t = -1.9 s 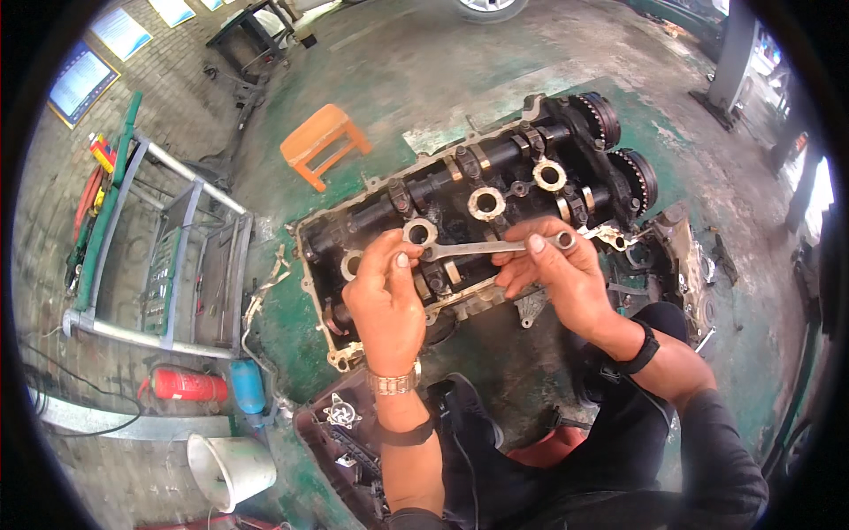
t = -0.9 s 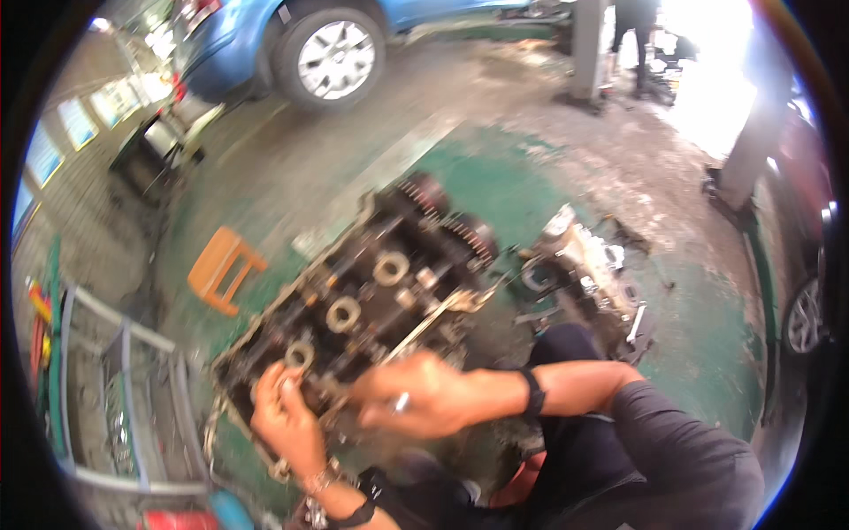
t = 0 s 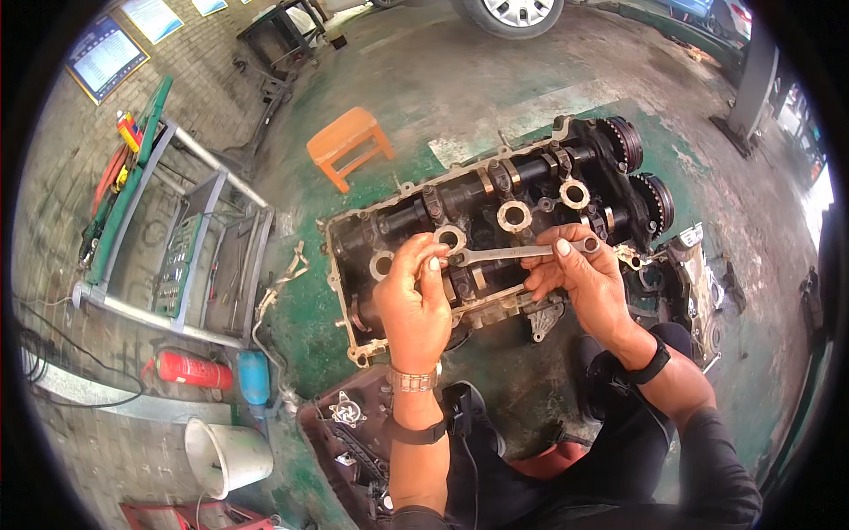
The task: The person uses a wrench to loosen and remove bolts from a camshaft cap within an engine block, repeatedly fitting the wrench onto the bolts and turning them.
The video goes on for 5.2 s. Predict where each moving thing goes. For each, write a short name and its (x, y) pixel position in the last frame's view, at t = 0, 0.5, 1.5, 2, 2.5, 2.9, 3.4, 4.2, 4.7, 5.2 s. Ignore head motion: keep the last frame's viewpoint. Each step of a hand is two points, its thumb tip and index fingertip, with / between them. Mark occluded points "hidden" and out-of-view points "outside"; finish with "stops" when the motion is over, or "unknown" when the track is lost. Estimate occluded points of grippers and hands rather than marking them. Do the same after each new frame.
steel combination wrench: (525, 252) (514, 277) (525, 252) (518, 268) (489, 316) (538, 260) (524, 259) (523, 256) (523, 253) (517, 282)
right hand: (563, 238)/(542, 239) (536, 288)/(526, 275) (563, 238)/(543, 243) (546, 266)/(530, 262) (494, 372)/(495, 332) (577, 253)/(556, 250) (560, 248)/(537, 248) (560, 243)/(533, 246) (564, 237)/(537, 244) (530, 302)/(527, 282)

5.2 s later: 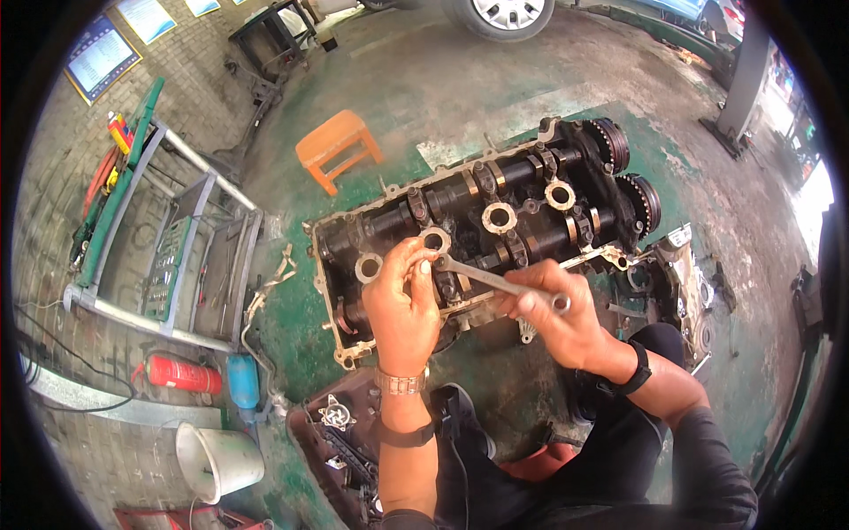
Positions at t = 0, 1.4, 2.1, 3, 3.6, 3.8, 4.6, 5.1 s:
steel combination wrench: (501, 284) (509, 259) (509, 273) (448, 316) (472, 304) (518, 270) (509, 255) (501, 277)
left hand: (424, 261)/(419, 242) (420, 261)/(418, 241) (424, 258)/(419, 238) (402, 266)/(398, 244) (399, 271)/(395, 250) (418, 263)/(415, 243) stops
right hand: (514, 303)/(511, 284) (548, 242)/(525, 249) (527, 267)/(509, 275) (454, 379)/(450, 328) (479, 350)/(477, 312) (543, 273)/(525, 263) (546, 242)/(525, 244) (523, 290)/(514, 272)

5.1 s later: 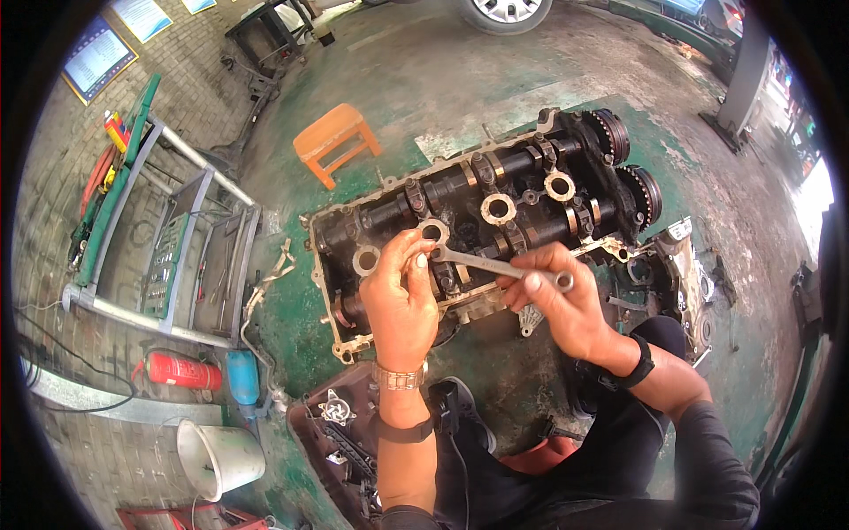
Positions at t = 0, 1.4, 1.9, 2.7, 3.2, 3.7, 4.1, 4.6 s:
steel combination wrench: (501, 268) (506, 235) (484, 262) (455, 302) (485, 269) (488, 247) (485, 253) (461, 305)
left hand: (422, 253)/(418, 233) (418, 254)/(416, 232) (403, 259)/(399, 235) (394, 261)/(392, 241) (396, 261)/(393, 240) (400, 263)/(396, 241) (402, 261)/(399, 238) (395, 266)/(390, 246)
right hand: (524, 281)/(515, 263) (538, 218)/(519, 224) (503, 270)/(490, 266) (458, 360)/(475, 333) (490, 300)/(490, 276) (512, 235)/(489, 243) (506, 244)/(487, 249) (463, 345)/(464, 310)

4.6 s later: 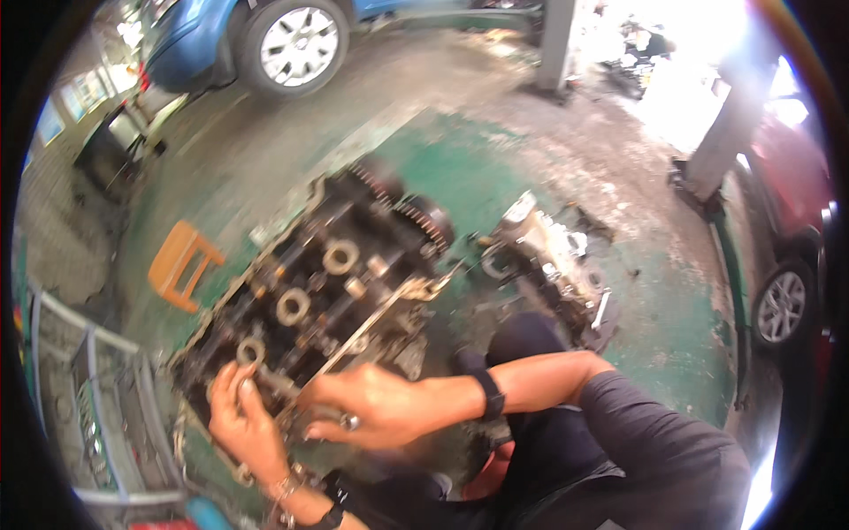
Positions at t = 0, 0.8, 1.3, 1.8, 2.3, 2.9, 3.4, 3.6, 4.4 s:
steel combination wrench: (302, 401) (323, 330) (321, 331) (318, 330) (314, 325) (318, 376) (320, 387) (325, 336) (319, 332)
left hand: (244, 384)/(234, 367) (256, 367)/(246, 350) stops
right hand: (321, 434)/(307, 404) (341, 311)/(328, 317) (342, 304)/(328, 317) (332, 306)/(322, 318) (324, 299)/(317, 317) (331, 399)/(324, 373) (340, 420)/(327, 391) (335, 329)/(327, 325) (335, 304)/(324, 318)

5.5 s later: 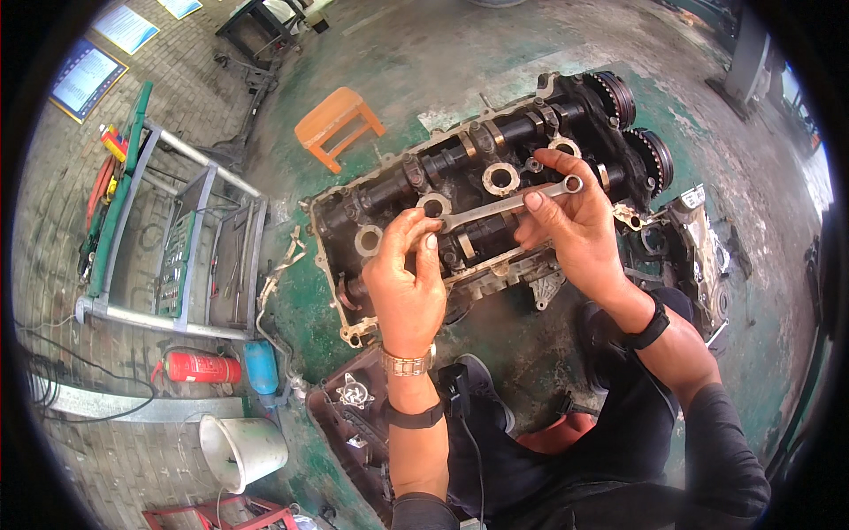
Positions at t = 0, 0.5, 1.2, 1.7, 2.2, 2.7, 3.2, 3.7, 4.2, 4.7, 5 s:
steel combination wrench: (509, 204) (510, 201) (512, 223) (484, 279) (497, 262) (514, 221) (500, 215) (499, 210) (503, 212) (502, 265) (503, 262)
left hand: (429, 236)/(418, 209) (430, 236)/(418, 209) (429, 235)/(418, 208) (428, 235)/(417, 209) (430, 237)/(417, 210) (431, 236)/(418, 208) (415, 244)/(407, 215) (412, 244)/(407, 214) (414, 243)/(406, 217) (424, 236)/(418, 211) (423, 236)/(416, 212)
right hand: (537, 185)/(533, 159) (548, 174)/(536, 153) (554, 211)/(541, 211) (486, 335)/(495, 306) (498, 307)/(501, 277) (545, 210)/(521, 215) (531, 208)/(506, 214) (532, 190)/(504, 204) (531, 199)/(510, 203) (509, 308)/(509, 278) (514, 305)/(511, 276)

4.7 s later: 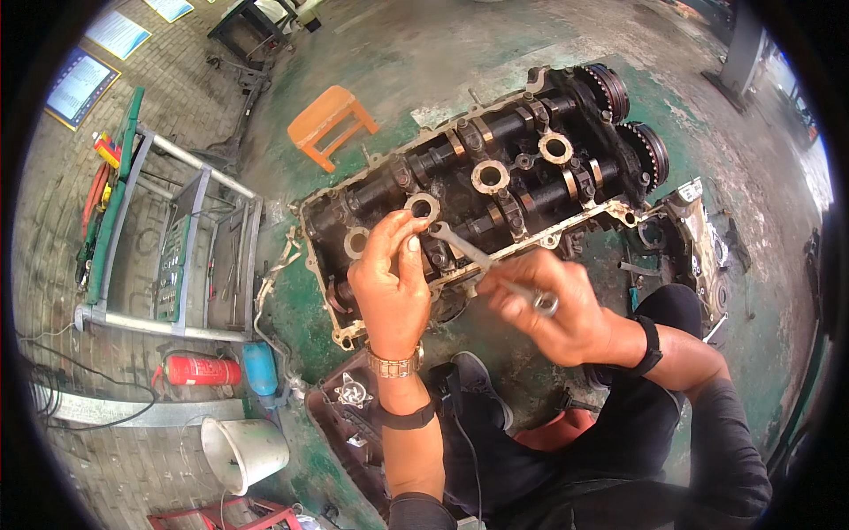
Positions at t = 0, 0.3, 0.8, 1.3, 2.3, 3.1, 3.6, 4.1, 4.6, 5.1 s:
steel combination wrench: (491, 265) (492, 262) (503, 225) (501, 213) (494, 225) (454, 289) (491, 251) (500, 214) (499, 203) (495, 221)
right hand: (498, 310)/(498, 278) (504, 307)/(500, 276) (546, 217)/(522, 212) (542, 198)/(518, 200) (529, 217)/(511, 216) (467, 349)/(462, 311) (502, 283)/(501, 259) (531, 203)/(510, 200) (528, 187)/(510, 190) (524, 213)/(505, 213)

